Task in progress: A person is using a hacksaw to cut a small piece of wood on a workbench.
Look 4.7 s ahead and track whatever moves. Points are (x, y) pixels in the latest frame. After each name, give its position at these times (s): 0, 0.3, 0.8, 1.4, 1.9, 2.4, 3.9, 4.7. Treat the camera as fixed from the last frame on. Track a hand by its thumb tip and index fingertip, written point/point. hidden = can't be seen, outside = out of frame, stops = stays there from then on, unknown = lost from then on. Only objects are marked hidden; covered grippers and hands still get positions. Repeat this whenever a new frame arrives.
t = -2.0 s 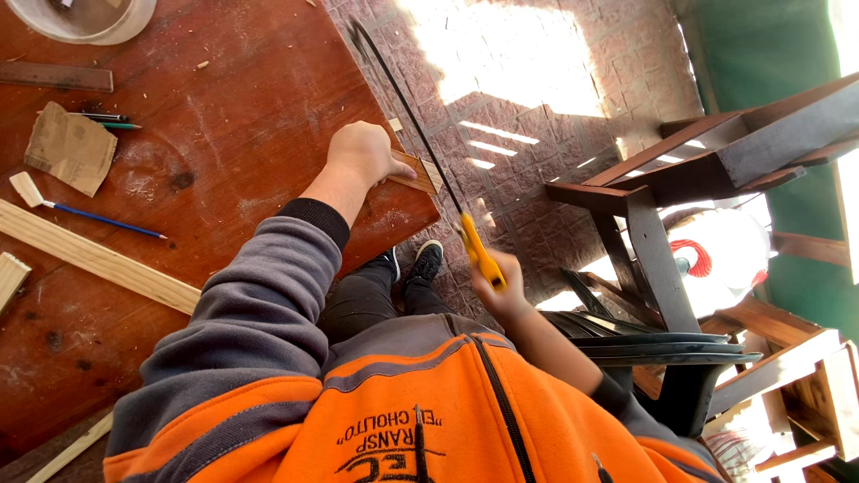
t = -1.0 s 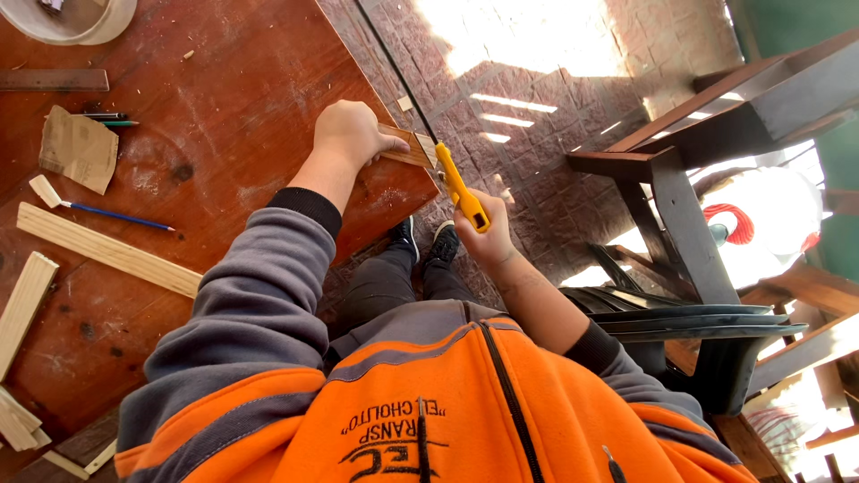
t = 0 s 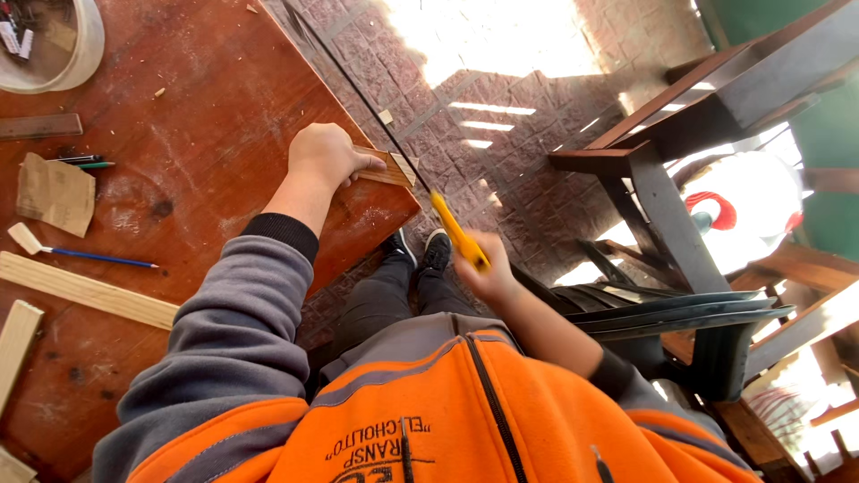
hacksaw with yellow handle: (424, 185) (401, 147) (413, 159) (447, 211) (432, 186) (412, 154) (400, 150) (342, 130)
left hand: (380, 163)/(348, 175) (379, 165)/(348, 176) (385, 167)/(351, 178) (383, 162)/(348, 174) (390, 166)/(350, 163) (389, 164)/(339, 169) (375, 169)/(350, 149) (376, 170)/(351, 146)
right hand: (454, 253)/(461, 265) (430, 221)/(435, 226) (443, 235)/(451, 244) (469, 286)/(475, 294) (453, 263)/(461, 266) (439, 227)/(441, 234) (443, 228)/(447, 219) (367, 181)/(375, 171)

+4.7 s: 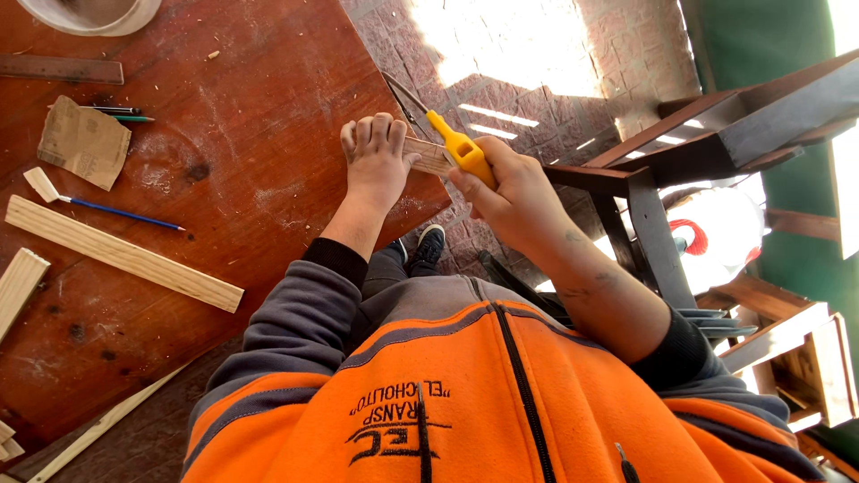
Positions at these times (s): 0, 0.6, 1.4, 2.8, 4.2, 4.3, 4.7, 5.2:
hacksaw with yellow handle: (438, 123) (438, 110) (427, 108) (480, 139) (492, 175) (484, 168) (430, 95) (465, 156)
left hand: (416, 161)/(400, 135) (427, 134)/(420, 130) (428, 133)/(417, 133) (429, 126)/(417, 128) (436, 162)/(415, 135) stops
right hand: (454, 173)/(458, 165) (460, 139)/(463, 142) (445, 145)/(449, 122) (529, 205)/(530, 176) (537, 251)/(555, 246) (527, 246)/(544, 243) (463, 163)/(471, 155) (502, 229)/(509, 228)

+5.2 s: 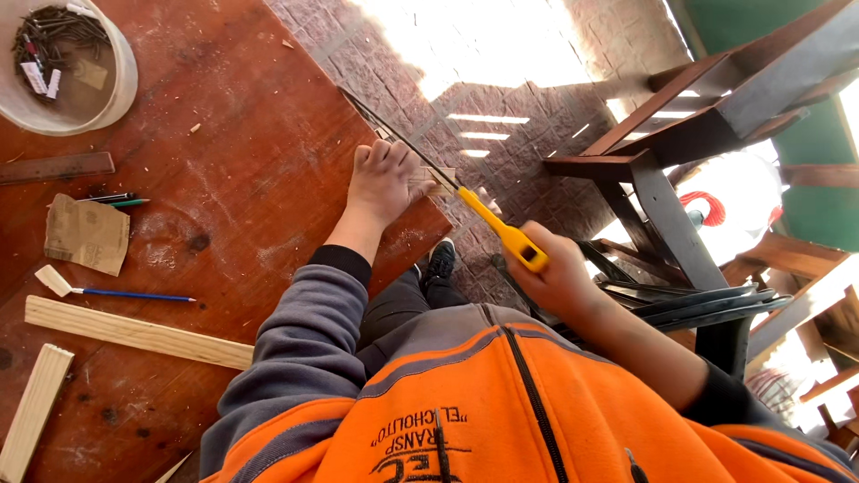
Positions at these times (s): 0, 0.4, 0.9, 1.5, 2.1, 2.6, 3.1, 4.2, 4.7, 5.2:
hacksaw with yellow handle: (458, 188) (426, 153) (477, 192) (417, 154) (430, 157) (463, 183) (464, 188) (416, 119) (418, 114) (443, 113)
small flat piece of wood: (413, 178) (414, 183) (416, 181) (411, 185) (414, 181) (414, 179) (417, 182) (416, 172) (418, 173) (422, 153)
left hand: (434, 192)/(406, 169) (434, 196)/(411, 174) (429, 194)/(410, 173) (429, 194)/(407, 174) (429, 192)/(407, 171) (430, 191)/(408, 171) (430, 193)/(408, 172) (424, 191)/(413, 161) (413, 186)/(414, 157) (424, 167)/(430, 165)
right hand: (507, 255)/(514, 253) (474, 211)/(481, 206) (528, 257)/(537, 258) (463, 217)/(472, 214) (476, 221)/(484, 218) (513, 244)/(522, 246) (513, 254)/(517, 251) (431, 160)/(441, 161) (442, 132)/(441, 136) (459, 143)/(459, 142)

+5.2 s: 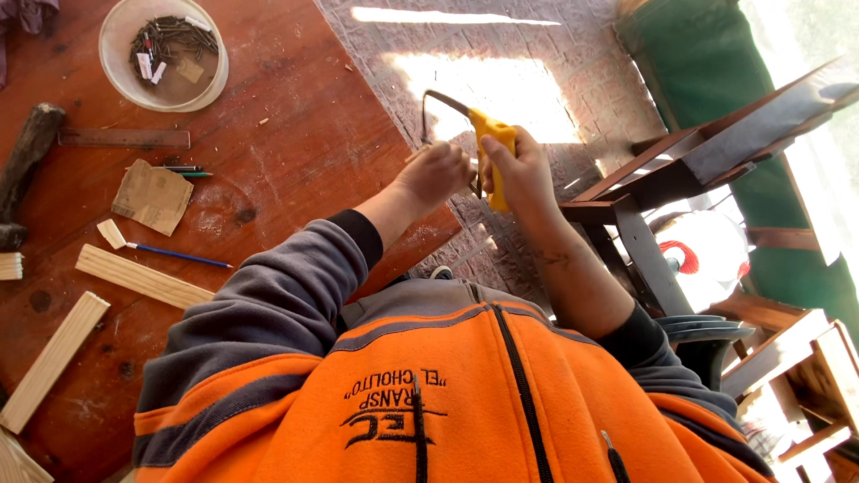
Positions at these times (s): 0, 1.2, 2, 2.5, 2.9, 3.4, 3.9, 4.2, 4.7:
hacksaw with yellow handle: (475, 118) (503, 98) (547, 133) (529, 132) (506, 187) (494, 206) (484, 213) (481, 226) (481, 218)
small flat piece of wood: (446, 164) (455, 170) (442, 173) (444, 175) (428, 190) stops
left hand: (445, 176)/(451, 173) (447, 184)/(455, 147) (445, 171)/(447, 187) (444, 190)/(429, 177) (432, 216)/(424, 188) (439, 214)/(421, 187) stops
right hand: (485, 140)/(484, 142) (513, 84)/(513, 90) (544, 183)/(548, 198) (533, 197)/(535, 208) (512, 260)/(513, 268) (502, 277)/(503, 288) (506, 275)/(510, 280) (505, 286)/(509, 288) (499, 275)/(501, 280)

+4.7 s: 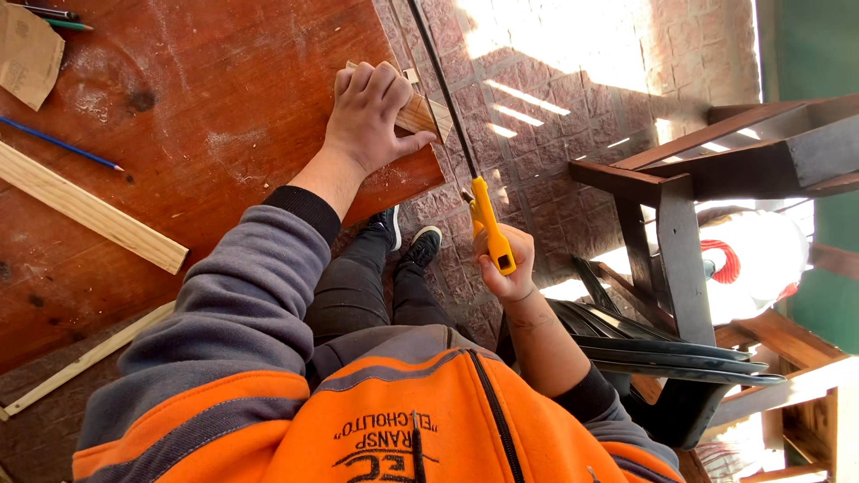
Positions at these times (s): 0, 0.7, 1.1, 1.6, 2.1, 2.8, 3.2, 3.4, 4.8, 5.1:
hacksaw with yellow handle: (472, 168) (484, 201) (495, 186) (480, 182) (472, 162) (483, 170) (478, 178) (465, 157) (487, 185) (489, 192)
small flat piece of wood: (403, 107) (401, 100) (397, 92) (399, 93) (392, 87) (396, 70) (394, 84) (395, 91) (394, 80) (389, 71)
left hand: (431, 143)/(400, 99) (436, 141)/(403, 95) (429, 115)/(401, 95) (425, 123)/(391, 83) (422, 116)/(390, 76) (422, 93)/(388, 48) (380, 78)/(376, 58) (387, 77)/(382, 53) (382, 57)/(379, 47) (382, 55)/(377, 47)
right hand: (477, 256)/(480, 261) (481, 275)/(491, 282) (512, 266)/(520, 273) (487, 260)/(495, 267) (481, 237)/(493, 246) (484, 253)/(490, 259) (482, 260)/(483, 264) (467, 239)/(477, 246) (493, 261)/(500, 268) (493, 260)/(504, 266)

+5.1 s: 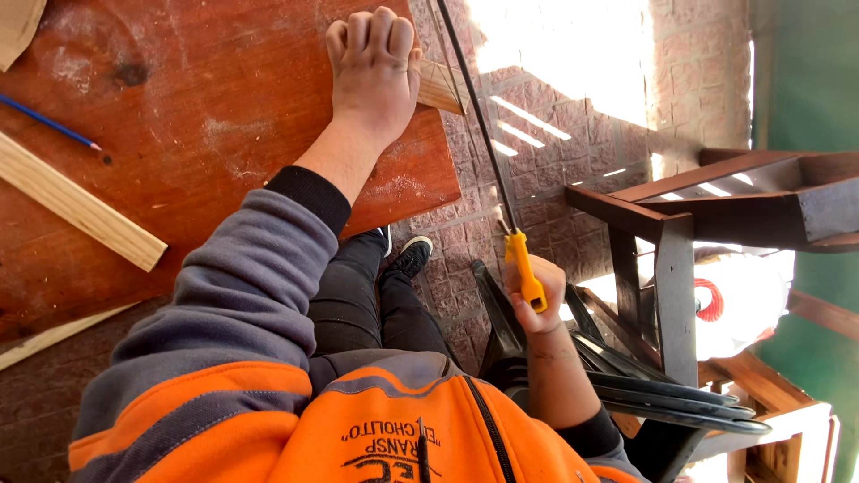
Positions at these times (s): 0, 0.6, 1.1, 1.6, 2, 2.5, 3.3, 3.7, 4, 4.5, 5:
hacksaw with yellow handle: (510, 217) (546, 204) (486, 108) (489, 104) (509, 240) (504, 170) (481, 90) (484, 87) (508, 163) (512, 163) (534, 124)
small flat piece of wood: (413, 76) (422, 87) (419, 88) (421, 87) (422, 89) (422, 92) (421, 88) (421, 89) (424, 93) (426, 96) (421, 90)
right hand: (511, 292)/(519, 298) (563, 298)/(557, 308) (497, 208)/(498, 224) (489, 200)/(488, 217) (507, 308)/(510, 316) (524, 272)/(537, 284) (484, 195)/(487, 210) (491, 196)/(494, 212) (507, 264)/(512, 274) (518, 269)/(520, 285) (600, 283)/(624, 217)

